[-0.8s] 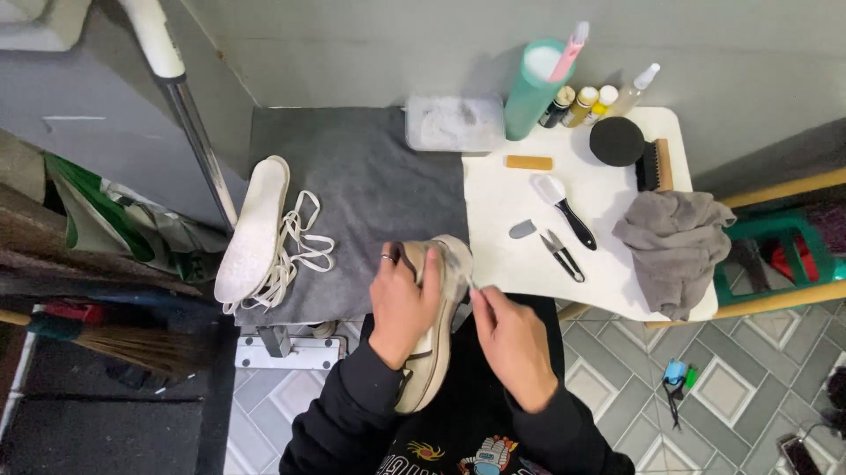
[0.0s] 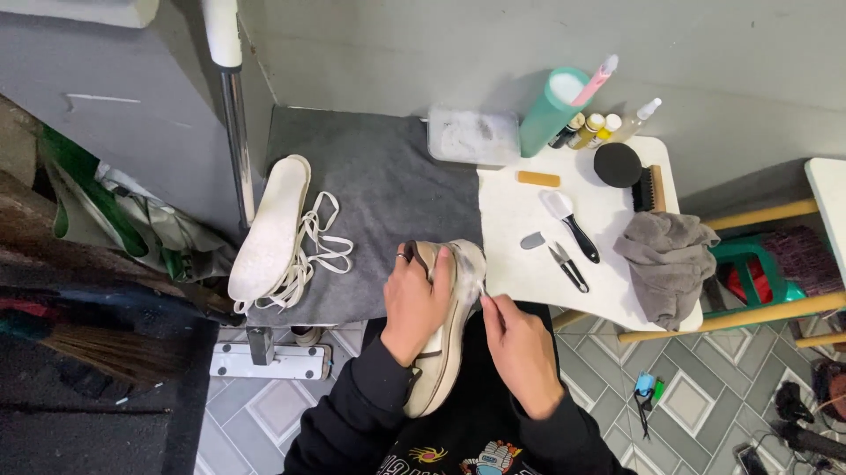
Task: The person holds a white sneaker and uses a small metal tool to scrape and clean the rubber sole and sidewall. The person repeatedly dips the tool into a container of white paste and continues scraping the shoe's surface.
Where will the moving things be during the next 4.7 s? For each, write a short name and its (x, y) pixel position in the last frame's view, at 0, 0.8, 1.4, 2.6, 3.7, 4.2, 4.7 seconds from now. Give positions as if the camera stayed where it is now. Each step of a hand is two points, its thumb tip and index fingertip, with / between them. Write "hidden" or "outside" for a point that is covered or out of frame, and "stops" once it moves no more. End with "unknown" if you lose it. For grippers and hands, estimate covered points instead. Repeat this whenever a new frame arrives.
beige and white sneaker: (440, 327) (441, 329) (442, 326) (454, 316) stops
small thin metal cleaning tool: (482, 292) (483, 291) (484, 294) (494, 295) (490, 302) (498, 292) (481, 322)
right hand: (484, 306)/(491, 317) (485, 302)/(491, 313) (491, 309)/(487, 301) (503, 302)/(508, 304) (504, 316)/(502, 318) (510, 306)/(508, 307) (493, 328)/(496, 332)

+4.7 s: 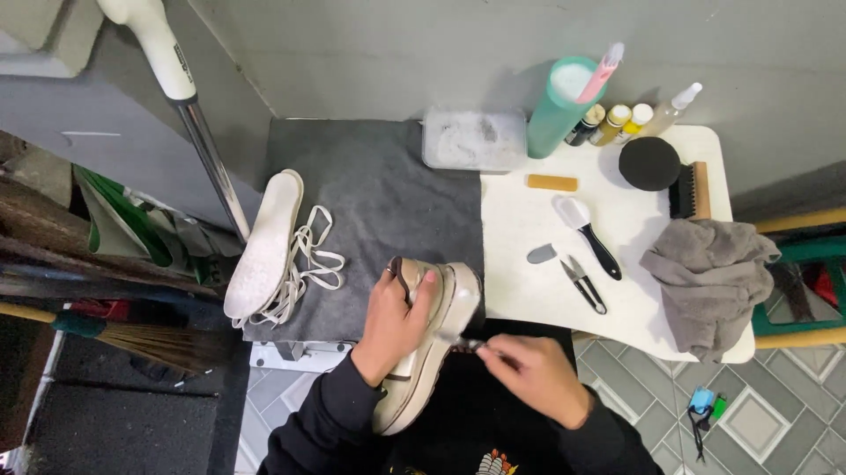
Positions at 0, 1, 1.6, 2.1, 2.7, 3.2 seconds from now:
small thin metal cleaning tool: (471, 346) (475, 346) (473, 343) (491, 328) (501, 309) (475, 336)
right hand: (482, 354)/(487, 357) (484, 352)/(499, 361) (483, 349)/(502, 361) (498, 338)/(495, 339) (507, 322)/(513, 326) (483, 345)/(492, 352)

